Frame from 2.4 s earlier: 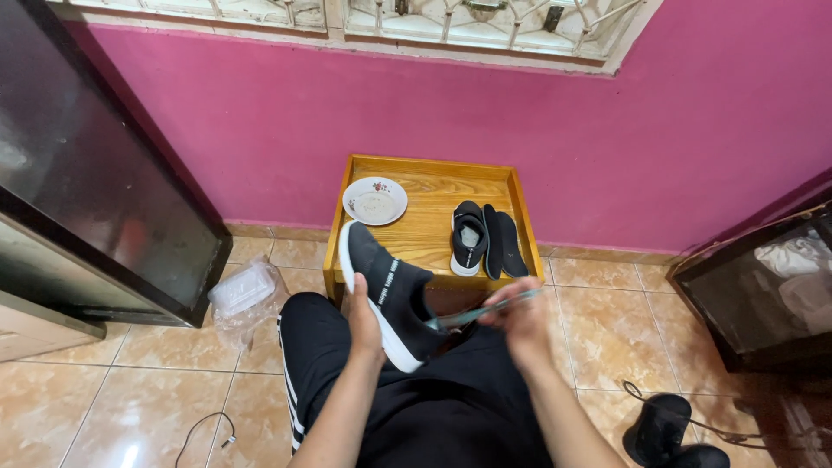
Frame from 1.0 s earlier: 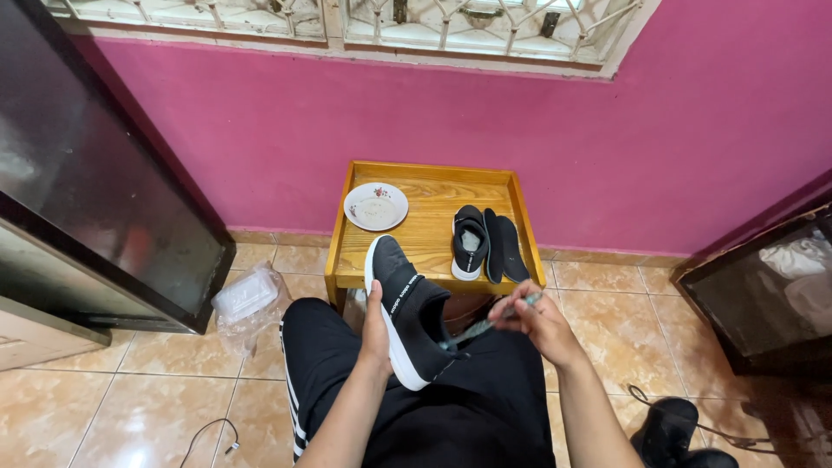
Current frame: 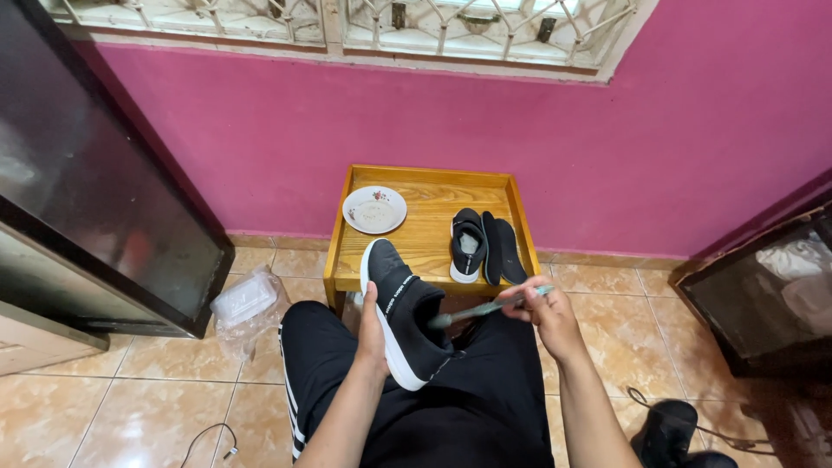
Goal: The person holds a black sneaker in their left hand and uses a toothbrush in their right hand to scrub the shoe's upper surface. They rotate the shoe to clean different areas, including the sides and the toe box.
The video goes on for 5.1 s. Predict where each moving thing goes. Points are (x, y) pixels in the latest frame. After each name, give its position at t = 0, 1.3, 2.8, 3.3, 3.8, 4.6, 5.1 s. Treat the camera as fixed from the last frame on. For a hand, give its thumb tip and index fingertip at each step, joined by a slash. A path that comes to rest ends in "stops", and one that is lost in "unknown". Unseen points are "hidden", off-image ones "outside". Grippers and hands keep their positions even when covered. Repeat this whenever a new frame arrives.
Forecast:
black sneaker with white sole: (404, 312) (398, 311) (392, 302) (375, 295) (384, 295) (383, 298) (366, 292)
green toothbrush: (490, 307) (484, 312) (471, 301) (446, 314) (442, 314) (441, 319) (444, 309)
left hand: (374, 277)/(395, 283) (367, 275)/(395, 280) (374, 288)/(357, 280) (355, 284)/(337, 277) (363, 291)/(348, 284) (361, 289)/(347, 286) (343, 282)/(327, 277)
right hand: (530, 286)/(522, 288) (524, 288)/(516, 293) (502, 287)/(490, 294) (477, 306)/(463, 310) (467, 311)/(453, 312) (462, 321)/(452, 316) (483, 311)/(473, 308)

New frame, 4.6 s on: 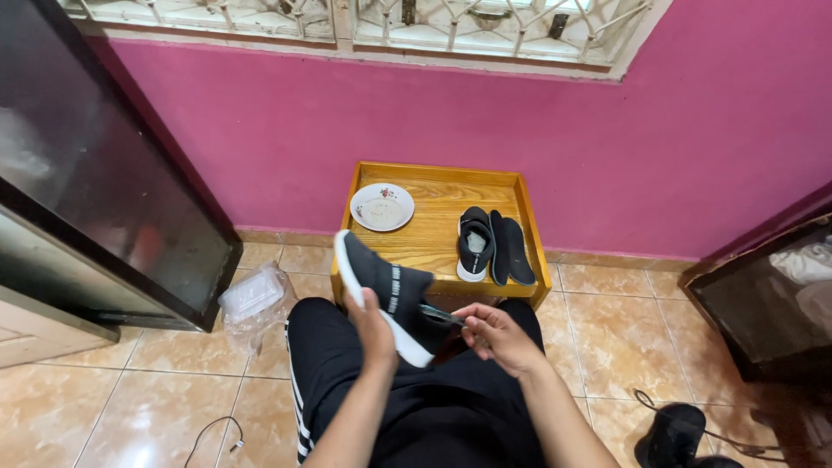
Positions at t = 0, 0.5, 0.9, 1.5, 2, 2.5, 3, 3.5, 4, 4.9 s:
black sneaker with white sole: (387, 295) (370, 289) (378, 289) (391, 296) (405, 301) (412, 303) (355, 289) (417, 308) (402, 300) (356, 286)
green toothbrush: (445, 316) (448, 306) (451, 304) (452, 307) (461, 310) (466, 309) (437, 304) (469, 312) (453, 315) (438, 309)
left hand: (365, 285)/(352, 282) (347, 279)/(331, 274) (356, 279)/(339, 274) (361, 286)/(355, 281) (378, 288)/(361, 276) (393, 287)/(374, 272) (331, 285)/(332, 270) (393, 302)/(376, 290) (377, 293)/(362, 284) (339, 286)/(331, 270)
right hand: (466, 318)/(456, 314) (487, 308)/(477, 305) (483, 306)/(472, 304) (478, 305)/(467, 305) (479, 303)/(466, 305) (480, 302)/(467, 300) (474, 305)/(460, 306) (477, 305)/(465, 304) (468, 310)/(456, 311) (470, 311)/(456, 310)

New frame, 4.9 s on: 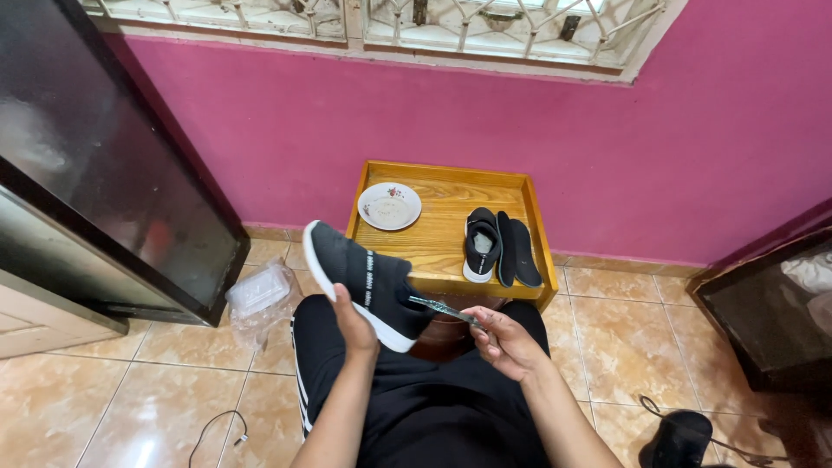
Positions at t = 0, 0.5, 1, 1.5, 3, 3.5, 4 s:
black sneaker with white sole: (365, 283) (377, 289) (363, 285) (382, 291) (378, 292) (385, 291) (373, 286)
green toothbrush: (446, 309) (447, 311) (447, 308) (449, 312) (447, 325) (453, 312) (472, 299)
left hand: (349, 283)/(341, 267) (357, 281)/(348, 267) (340, 280)/(336, 265) (360, 283)/(364, 270) (357, 291)/(364, 272) (361, 288)/(367, 269) (355, 292)/(337, 274)
right hand: (478, 313)/(464, 311) (477, 312)/(463, 311) (483, 311)/(469, 309) (478, 312)/(463, 310) (483, 327)/(467, 323) (483, 316)/(468, 310) (515, 299)/(495, 297)

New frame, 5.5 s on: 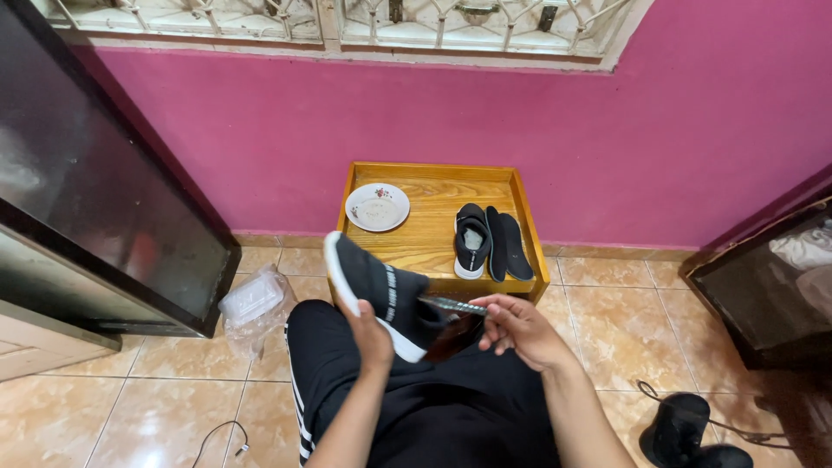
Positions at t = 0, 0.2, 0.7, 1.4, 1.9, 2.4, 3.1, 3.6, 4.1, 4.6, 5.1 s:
black sneaker with white sole: (381, 294) (363, 290) (377, 295) (361, 292) (363, 294) (373, 295) (372, 295) (374, 296) (376, 295) (383, 296) (385, 298)
green toothbrush: (458, 306) (457, 308) (452, 315) (448, 311) (436, 316) (456, 317) (463, 305) (467, 310) (470, 315) (470, 308) (473, 321)
left hand: (360, 300)/(341, 283) (346, 296)/(326, 278) (358, 296)/(338, 281) (346, 295)/(325, 283) (345, 294)/(324, 280) (353, 297)/(332, 280) (352, 298)/(336, 278) (353, 300)/(338, 281) (354, 298)/(334, 280) (359, 298)/(342, 275) (362, 299)/(345, 278)
right hand: (491, 305)/(473, 301) (501, 306)/(482, 304) (485, 312)/(466, 311) (487, 310)/(469, 308) (485, 310)/(468, 309) (481, 310)/(468, 309) (505, 289)/(485, 293) (504, 287)/(483, 299) (495, 301)/(486, 307) (500, 293)/(489, 299) (487, 304)/(486, 321)

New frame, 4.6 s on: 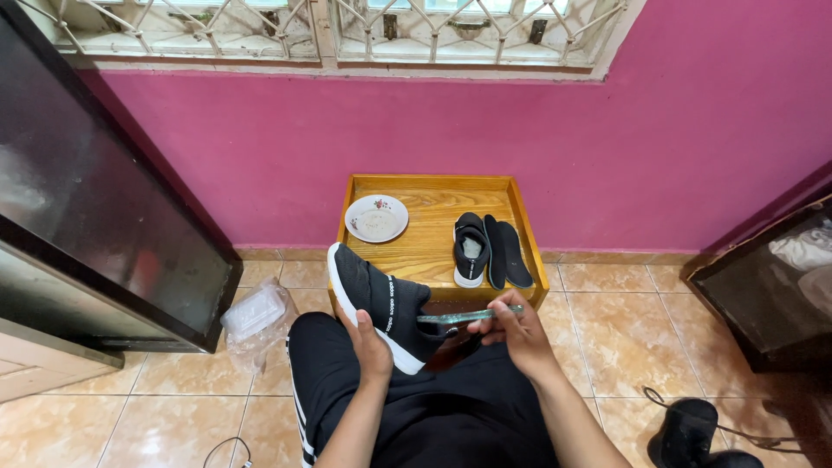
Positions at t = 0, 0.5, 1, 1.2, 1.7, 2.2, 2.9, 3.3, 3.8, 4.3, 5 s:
black sneaker with white sole: (383, 307) (386, 308) (398, 316) (398, 315) (396, 315) (395, 316) (393, 317) (395, 316) (393, 317) (392, 319) (385, 311)
green toothbrush: (469, 316) (473, 329) (470, 334) (475, 310) (474, 312) (473, 313) (472, 312) (471, 312) (478, 327) (451, 342) (433, 342)
left hand: (360, 309)/(342, 286) (363, 310)/(346, 290) (371, 301)/(365, 287) (372, 296)/(364, 286) (371, 294)/(363, 285) (370, 286)/(364, 281) (368, 292)/(376, 286) (368, 292)/(383, 288) (365, 290)/(385, 289) (353, 300)/(378, 290) (351, 308)/(361, 290)
right hand: (499, 301)/(489, 307) (486, 312)/(486, 328) (491, 320)/(491, 331) (501, 307)/(494, 310) (501, 305)/(491, 310) (500, 305)/(489, 312) (502, 301)/(493, 311) (508, 298)/(498, 307) (502, 308)/(498, 319) (482, 349)/(475, 350) (444, 352)/(426, 333)

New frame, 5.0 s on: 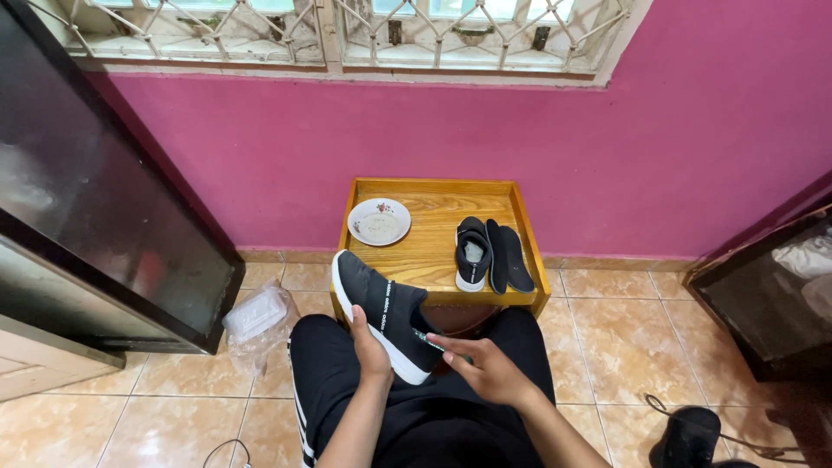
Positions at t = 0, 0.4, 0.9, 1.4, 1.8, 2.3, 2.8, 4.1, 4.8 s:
black sneaker with white sole: (386, 313) (382, 309) (374, 306) (360, 303) (362, 305) (353, 305) (391, 322) (386, 325) (400, 321)
green toothbrush: (434, 344) (433, 326) (427, 325) (423, 327) (428, 347) (419, 342) (430, 335) (434, 336) (440, 334)
left hand: (353, 310)/(362, 292) (349, 310)/(344, 290) (347, 311)/(335, 288) (339, 310)/(320, 287) (343, 321)/(320, 289) (324, 319)/(323, 293) (359, 295)/(389, 288) (356, 292)/(385, 287) (366, 306)/(388, 295)
right hand: (445, 355)/(427, 335) (455, 340)/(439, 325) (453, 342)/(437, 326) (452, 341)/(436, 329) (460, 354)/(442, 346) (448, 352)/(427, 342) (455, 347)/(439, 334) (468, 345)/(453, 336) (448, 341)/(436, 331)

